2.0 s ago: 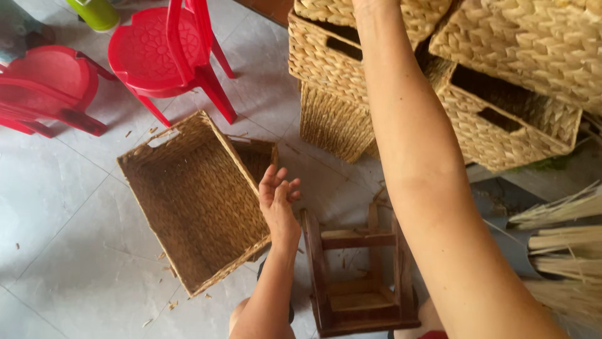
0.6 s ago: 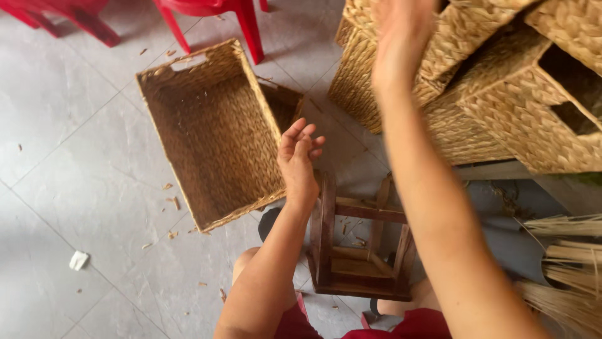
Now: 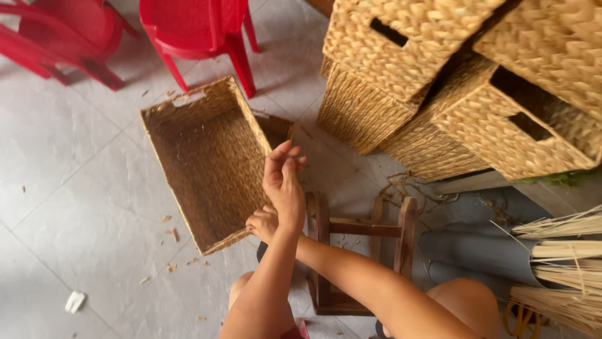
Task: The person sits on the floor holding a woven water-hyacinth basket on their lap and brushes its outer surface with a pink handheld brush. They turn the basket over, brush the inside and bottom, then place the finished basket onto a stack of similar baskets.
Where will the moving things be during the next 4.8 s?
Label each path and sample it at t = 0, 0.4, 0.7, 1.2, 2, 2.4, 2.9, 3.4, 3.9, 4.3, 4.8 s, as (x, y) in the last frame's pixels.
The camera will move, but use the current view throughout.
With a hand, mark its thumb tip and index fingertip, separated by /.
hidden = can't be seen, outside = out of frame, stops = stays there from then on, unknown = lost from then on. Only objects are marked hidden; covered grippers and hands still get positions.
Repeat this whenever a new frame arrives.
large woven basket: (209, 165) (226, 143) (250, 113) (255, 121) (196, 75) hidden hidden hidden hidden hidden hidden
smaller woven basket: (275, 130) (275, 130) (275, 130) (275, 130) (275, 130) (275, 130) (275, 130) (275, 130) (275, 130) (238, 164) (236, 161)
left hand: (290, 157)/(290, 144) (289, 174)/(297, 168) (301, 185)/(312, 183) (227, 178)/(220, 170) (264, 218)/(206, 181) (289, 172)/(254, 150) (319, 156)/(302, 138) (324, 159)/(312, 142) (343, 178)/(340, 159) (331, 178)/(332, 163) (306, 177)/(304, 161)
right hand: (246, 226)/(246, 222) (252, 142)/(255, 138) (287, 71)/(289, 78) (258, 116)/(272, 86) (227, 61)/(244, 10) (356, 1)/outside outside (426, 25)/(433, 11) unknown

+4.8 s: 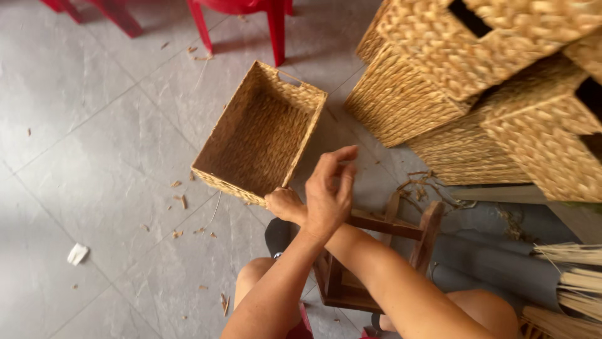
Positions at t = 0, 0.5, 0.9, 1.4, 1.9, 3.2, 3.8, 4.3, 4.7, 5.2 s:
smaller woven basket: (261, 134) (272, 105) (255, 118) (266, 105) (310, 158) hidden hidden outside outside outside
left hand: (349, 167)/(351, 149) (262, 138)/(262, 126) (213, 146)/(227, 129) (262, 145)/(276, 135) (290, 119)/(308, 114) unknown
right hand: (262, 195)/(261, 198) (311, 88)/(301, 93) (326, 172)/(314, 176) (325, 178)/(316, 159) (343, 266)/(326, 249) unknown

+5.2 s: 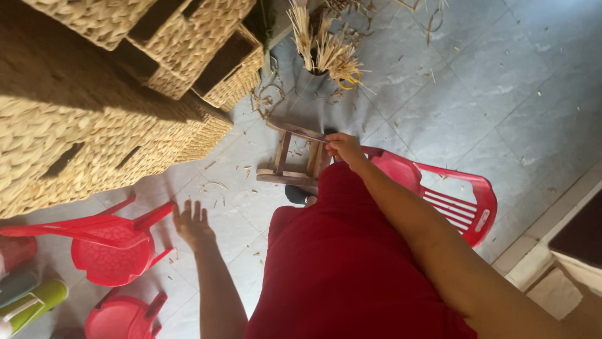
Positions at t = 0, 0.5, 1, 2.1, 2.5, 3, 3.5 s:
left hand: (175, 204)/(167, 196) (249, 198)/(243, 190) (293, 163)/(285, 157) (343, 118)/(333, 115) (376, 83)/(366, 84) (450, 28)/(444, 18) outside
right hand: (324, 137)/(318, 131) (358, 146)/(353, 142) (397, 105)/(391, 101) (444, 110)/(437, 105) (464, 87)/(456, 85) outside outside

